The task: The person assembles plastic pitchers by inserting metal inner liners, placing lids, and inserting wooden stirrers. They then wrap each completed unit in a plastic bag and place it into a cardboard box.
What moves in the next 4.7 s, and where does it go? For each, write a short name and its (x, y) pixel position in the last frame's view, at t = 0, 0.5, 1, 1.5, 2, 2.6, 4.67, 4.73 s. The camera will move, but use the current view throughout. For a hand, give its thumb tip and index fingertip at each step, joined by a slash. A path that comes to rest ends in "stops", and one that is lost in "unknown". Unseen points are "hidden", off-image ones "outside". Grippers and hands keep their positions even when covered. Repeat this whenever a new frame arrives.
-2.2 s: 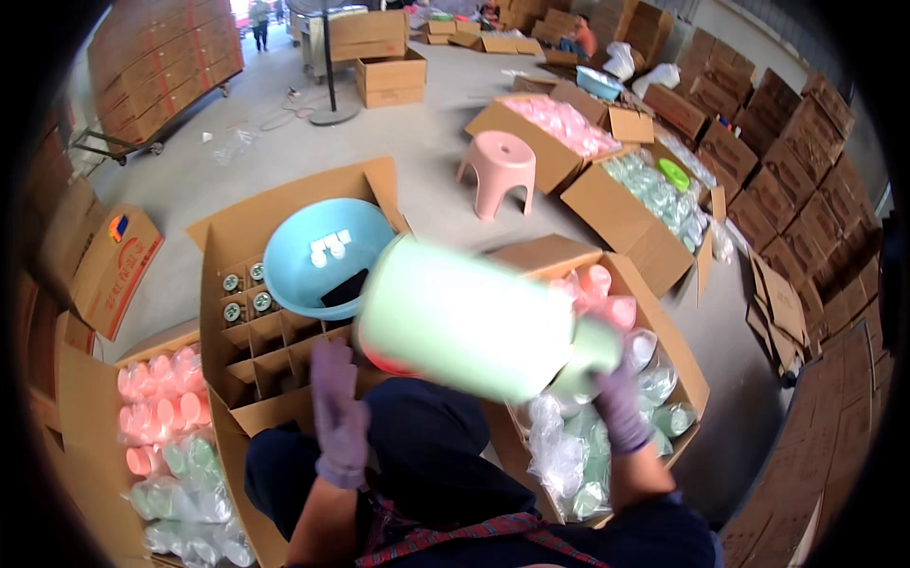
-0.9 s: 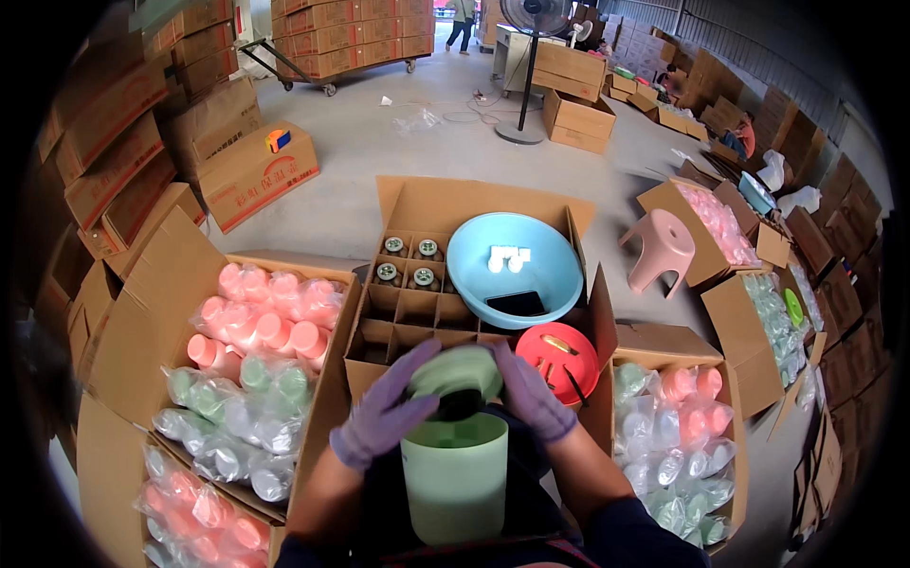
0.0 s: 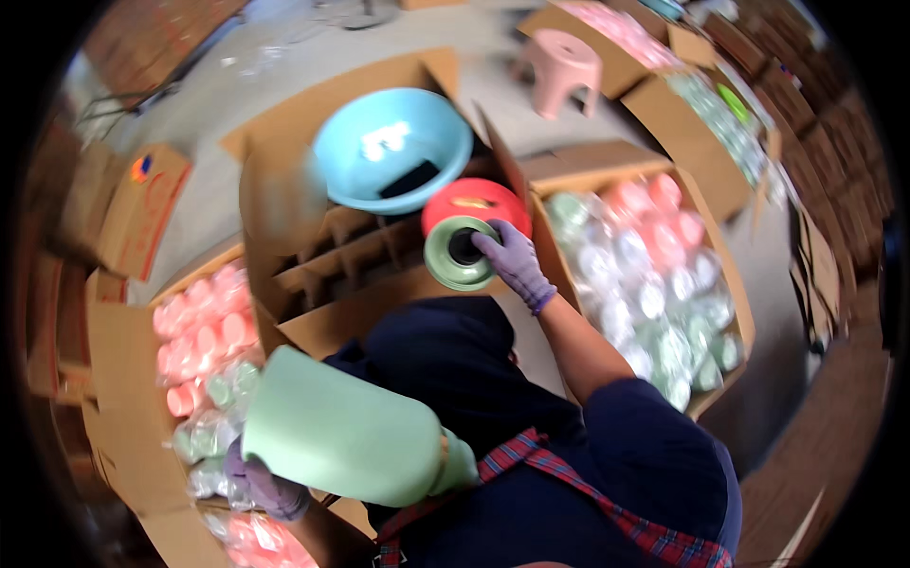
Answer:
green plastic pitcher body: (353, 433) (334, 389) (320, 390) (306, 449) (369, 509) (356, 489) (351, 508) (351, 522)
green threaded base with black plug: (464, 251) (629, 333) stops
thin dark blade tool: (513, 243) (513, 243) (513, 243) (513, 243) (513, 243) hidden (347, 357) (323, 383)
left hand: (269, 443)/(258, 433) (229, 426)/(237, 384) (242, 418)/(267, 376) (259, 419)/(273, 392) (343, 550)/(327, 449) (353, 516)/(320, 441) (328, 526)/(318, 449) (320, 529)/(315, 456)
right hand: (482, 235)/(496, 223) (639, 321)/(651, 315) (461, 451)/(438, 359) (351, 529)/(298, 469) (403, 420)/(397, 397) (476, 241)/(475, 234) (366, 446)/(346, 432) (365, 451)/(344, 438)

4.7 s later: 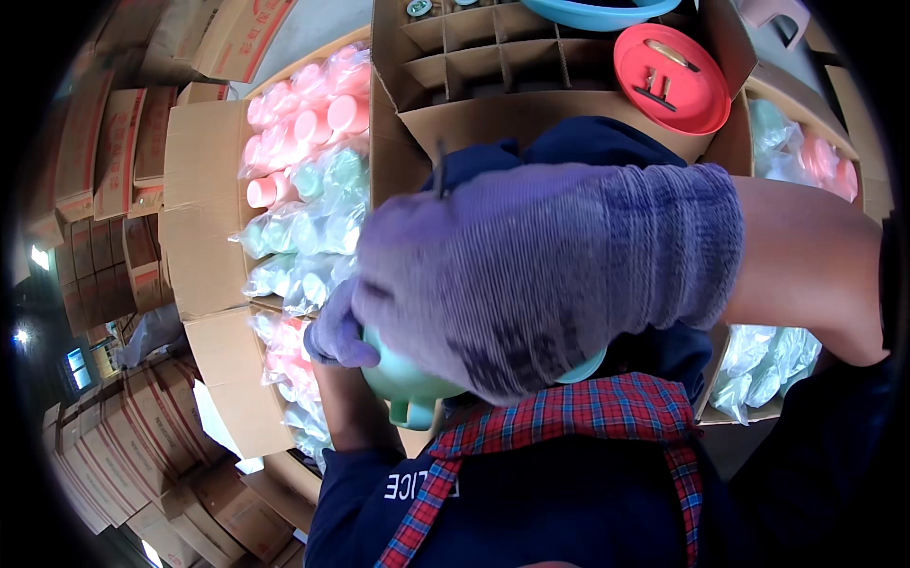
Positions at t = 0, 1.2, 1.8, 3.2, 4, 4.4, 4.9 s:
green plastic pitcher body: (407, 372) (383, 425) (416, 372) (351, 210) (556, 254) (588, 247) (565, 212)
shiny metal inner liner: outside outside outside outside outside outside (480, 6)
thin dark blade tool: (441, 170) hidden (435, 397) (673, 89) stops
left hand: (365, 373)/(394, 276) (351, 370)/(434, 307) (373, 437)/(392, 344) (242, 219)/(226, 215) (567, 293)/(547, 255) (500, 198)/(502, 148) (446, 116)/(462, 81)
right hand: (466, 293)/(443, 265) (448, 307)/(431, 272) (445, 420)/(416, 394) (619, 205)/(605, 157) (664, 48)/(661, 43) (478, 30)/(473, 26) (475, 14)/(474, 3)

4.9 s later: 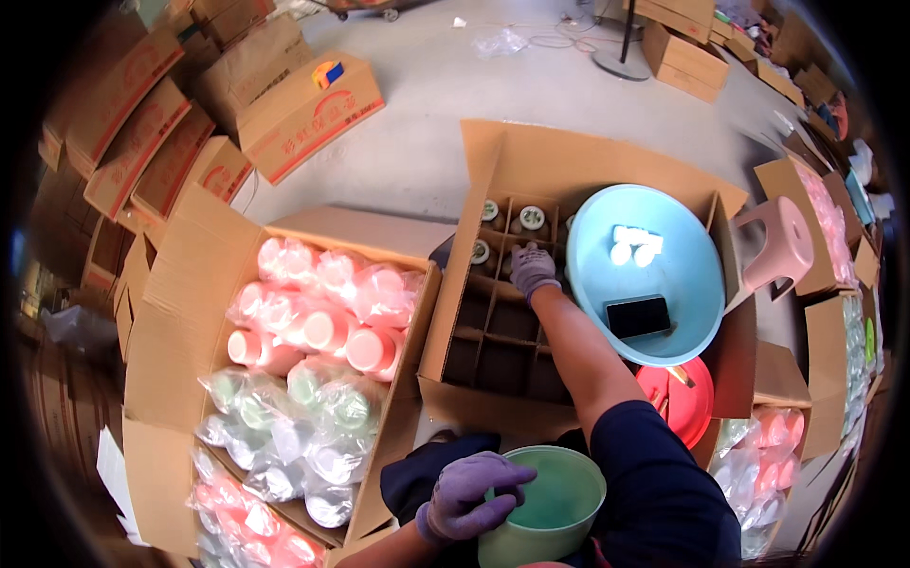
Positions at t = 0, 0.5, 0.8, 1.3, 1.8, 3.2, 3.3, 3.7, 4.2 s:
green plastic pitcher body: (543, 508) (506, 519) (506, 519) (530, 526) (558, 536) (636, 533) (637, 527) (651, 490) (635, 501)
shiny metal inner liner: (522, 261) (511, 450) (549, 519) (643, 511) hidden outside outside (656, 531) (630, 551)
left hand: (509, 502)/(530, 471) (536, 455)/(432, 362) (479, 525)/(387, 475) outside outside unknown
right hand: (513, 268)/(515, 252) (500, 464)/(507, 379) (654, 537)/(628, 434) (699, 503)/(692, 452) (644, 567)/(637, 538) outside/(644, 537) outside/(660, 541) (694, 556)/(674, 530) (697, 560)/(673, 523)

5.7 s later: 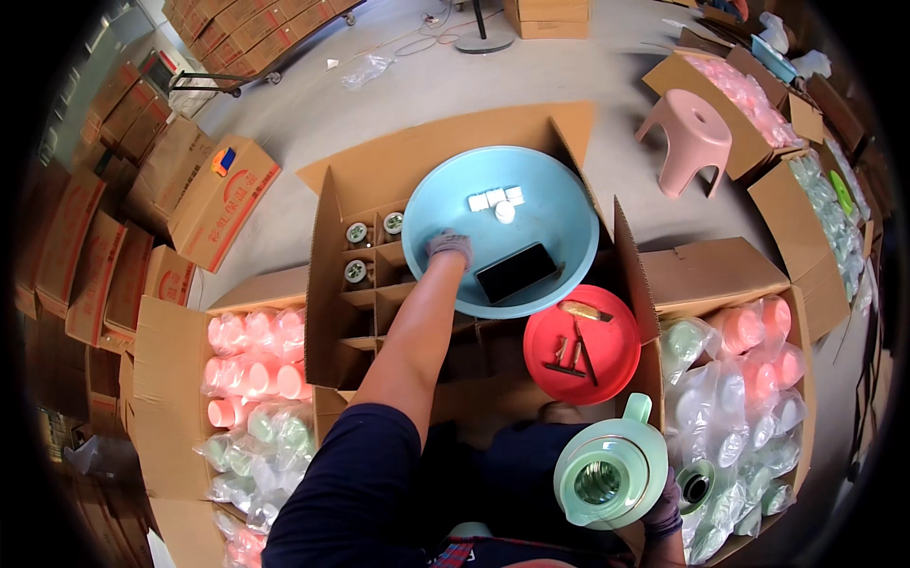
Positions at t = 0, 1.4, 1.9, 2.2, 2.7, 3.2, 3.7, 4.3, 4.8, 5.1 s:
green plastic pitcher body: (611, 471) (554, 468) (569, 460) (590, 465) (589, 516) (562, 525) (439, 541) outside outside outside
green threaded base with black plug: (694, 487) (694, 487) (694, 487) (694, 487) (694, 487) (694, 487) (694, 487) (645, 522) (348, 561) (383, 539)
white stopper: hidden (453, 500) (499, 450) (530, 442) hidden hidden hidden hidden hidden hidden
left hand: (458, 264)/(461, 239) (448, 539)/(447, 512) outside/(407, 500) outside/(416, 554) (420, 550)/(423, 506) outside (370, 519)/(367, 484) outside/(375, 555) outside/(351, 535) outside/(351, 525)
right hand: (659, 470)/(645, 462) (631, 506)/(587, 507) (649, 493)/(610, 489) (628, 513)/(630, 486) outside/(638, 538) (639, 538)/(623, 518) outside/(389, 553) (628, 549)/(681, 522) outside/(400, 535) outside/(389, 484)

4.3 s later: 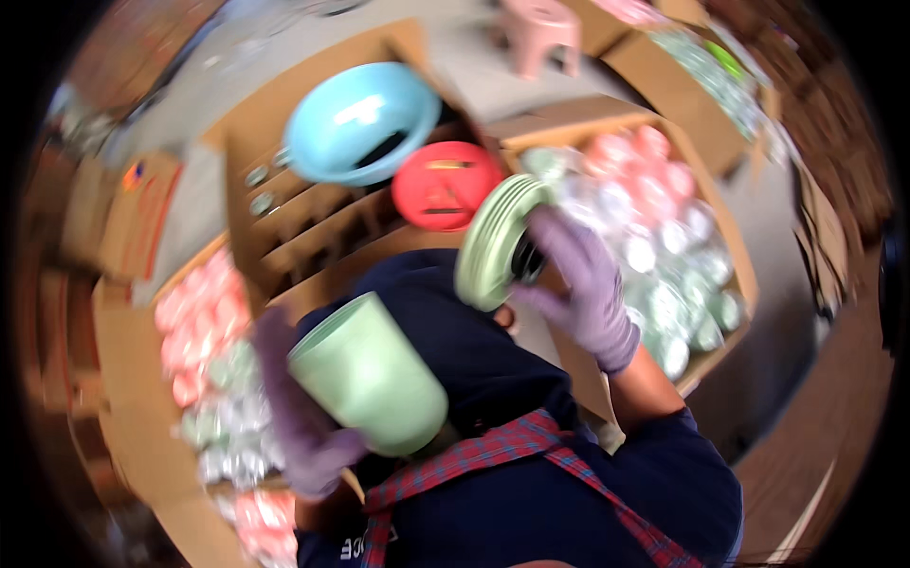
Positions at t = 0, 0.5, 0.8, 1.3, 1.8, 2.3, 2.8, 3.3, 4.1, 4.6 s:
green plastic pitcher body: (370, 376) (374, 388) (374, 388) (374, 388) (374, 388) (378, 385) (376, 383) (370, 386) (393, 364) (388, 383)
green threaded base with black plug: (505, 241) (241, 304) (272, 292) (255, 278) (334, 325) (334, 331) (333, 331) (333, 326) (363, 304) (376, 323)
left hand: (362, 443)/(269, 320) (282, 379)/(246, 298) (310, 350)/(246, 288) (303, 325)/(245, 256) (304, 364)/(319, 313) (314, 338)/(323, 312) (294, 336)/(307, 305) (282, 330)/(297, 300) (321, 312)/(320, 266) (316, 341)/(355, 326)
right hand: (516, 288)/(531, 218) (299, 328)/(263, 235) (288, 320)/(270, 249) (285, 307)/(260, 225) (357, 307)/(335, 302) (356, 374)/(323, 330) (350, 357)/(303, 306) (369, 442)/(294, 384) (353, 302)/(341, 277) (387, 327)/(370, 313)

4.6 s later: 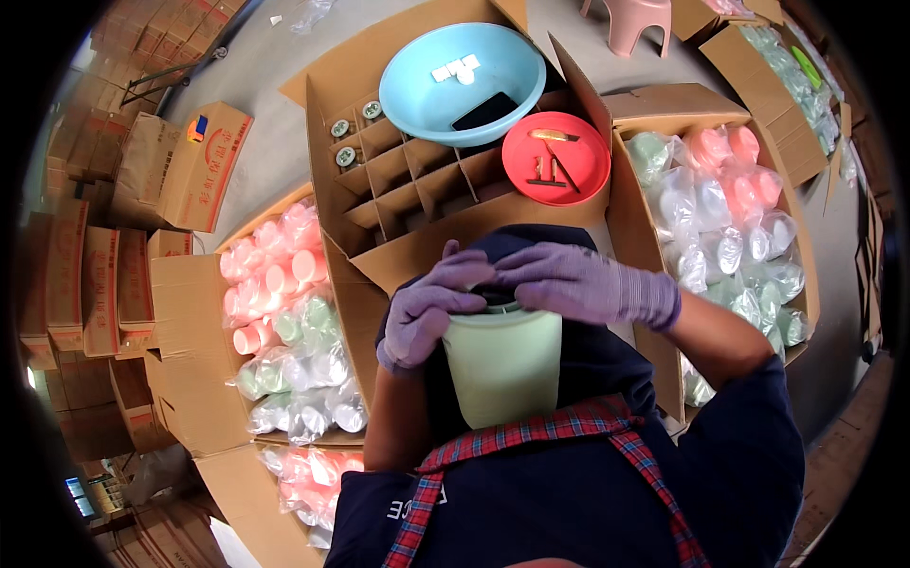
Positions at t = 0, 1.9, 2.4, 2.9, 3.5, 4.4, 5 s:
green plastic pitcher body: (503, 366) (519, 372) (527, 406) (533, 418) (539, 429) (468, 344) (529, 376)
green threaded base with black plug: (498, 302) (522, 363) (568, 401) (580, 416) (589, 432) hidden hidden
green cup lid: hidden hidden hidden hidden hidden (532, 417) (550, 321)
two-pronged wrench tool: (546, 175) hidden (598, 411) (586, 422) (598, 427) (563, 175) (556, 180)
left hand: (434, 317)/(476, 304) (449, 378)/(447, 363) (490, 382)/(518, 347) (507, 399)/(532, 358) (527, 426)/(524, 373) (420, 416)/(427, 384) (519, 419)/(500, 394)
right hand: (518, 310)/(500, 294) (530, 177)/(526, 172) (615, 417)/(599, 419) (624, 435)/(603, 437) (619, 437)/(608, 424) (551, 173)/(556, 160) (541, 339)/(518, 269)

